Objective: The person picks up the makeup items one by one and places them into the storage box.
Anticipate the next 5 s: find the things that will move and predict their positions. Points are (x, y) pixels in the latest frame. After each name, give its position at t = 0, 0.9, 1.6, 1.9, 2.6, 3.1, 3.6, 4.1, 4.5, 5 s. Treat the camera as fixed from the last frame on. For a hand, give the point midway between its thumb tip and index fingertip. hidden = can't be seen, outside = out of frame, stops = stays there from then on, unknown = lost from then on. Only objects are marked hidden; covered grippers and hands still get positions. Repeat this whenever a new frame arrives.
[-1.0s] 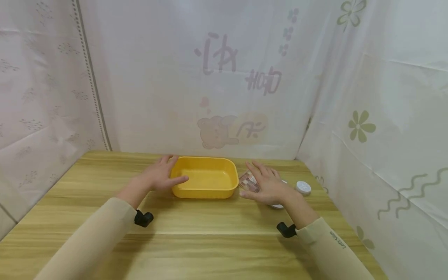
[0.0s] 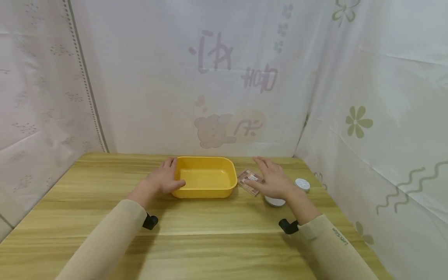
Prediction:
right hand: (257, 168) (281, 159) (303, 169) (307, 173) (308, 178) (309, 182) (308, 184) (308, 185) (308, 184) (309, 180)

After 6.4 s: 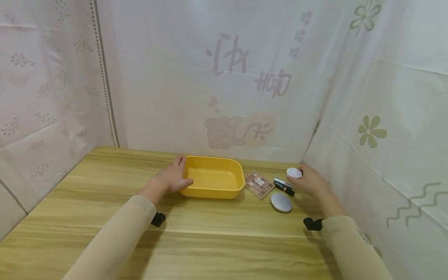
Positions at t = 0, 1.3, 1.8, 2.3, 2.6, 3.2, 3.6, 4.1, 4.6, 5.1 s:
small white round jar: (294, 174) (273, 169) (266, 168) (260, 167) (255, 165) (246, 165) (242, 165) (238, 165) (234, 165) (229, 168)
right hand: (299, 174) (279, 170) (272, 169) (266, 168) (261, 166) (253, 166) (247, 166) (243, 167) (240, 167) (236, 169)

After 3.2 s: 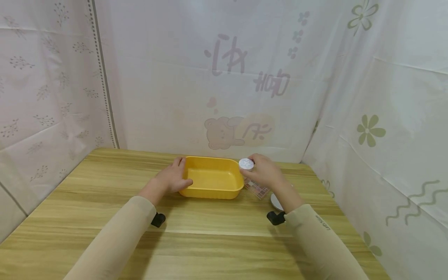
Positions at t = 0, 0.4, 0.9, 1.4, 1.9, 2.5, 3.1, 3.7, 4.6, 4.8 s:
small white round jar: (246, 165) (241, 165) (237, 165) (234, 166) (229, 168) (224, 171) (223, 175) (223, 178) stops
right hand: (252, 166) (247, 166) (243, 167) (239, 167) (235, 169) (231, 172) (230, 175) stops

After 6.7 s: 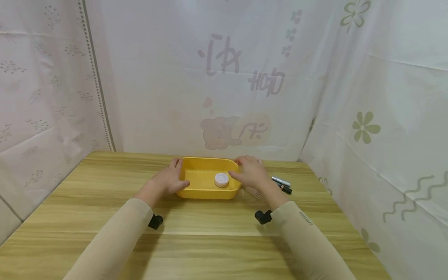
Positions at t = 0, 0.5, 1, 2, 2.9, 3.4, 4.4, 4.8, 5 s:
right hand: (239, 167) (246, 168) (255, 171) (272, 184) (279, 195) (282, 199) stops

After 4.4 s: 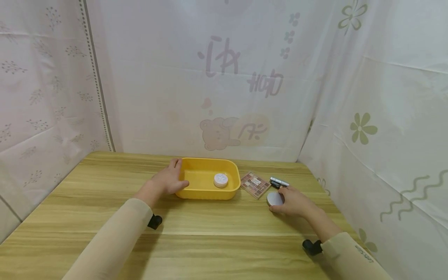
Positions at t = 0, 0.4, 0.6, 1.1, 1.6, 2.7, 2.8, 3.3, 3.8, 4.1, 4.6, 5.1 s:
round silver compact mirror: (277, 200) (276, 200) (276, 198) (273, 194) (265, 190) (251, 180) (250, 179) (244, 178) (235, 178) (230, 177) (221, 177) (212, 176)
right hand: (282, 202) (281, 202) (281, 201) (277, 197) (270, 191) (256, 181) (255, 180) (249, 179) (240, 179) (235, 179) (227, 178) (218, 178)

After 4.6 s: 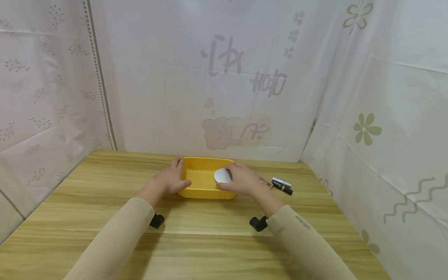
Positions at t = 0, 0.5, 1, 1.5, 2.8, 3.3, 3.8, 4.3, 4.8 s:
round silver compact mirror: (223, 177) (214, 176) (206, 176) (201, 175) (196, 179) stops
right hand: (229, 178) (220, 178) (212, 177) (208, 178) (203, 179) (204, 179) (205, 176) (208, 174) (213, 173)

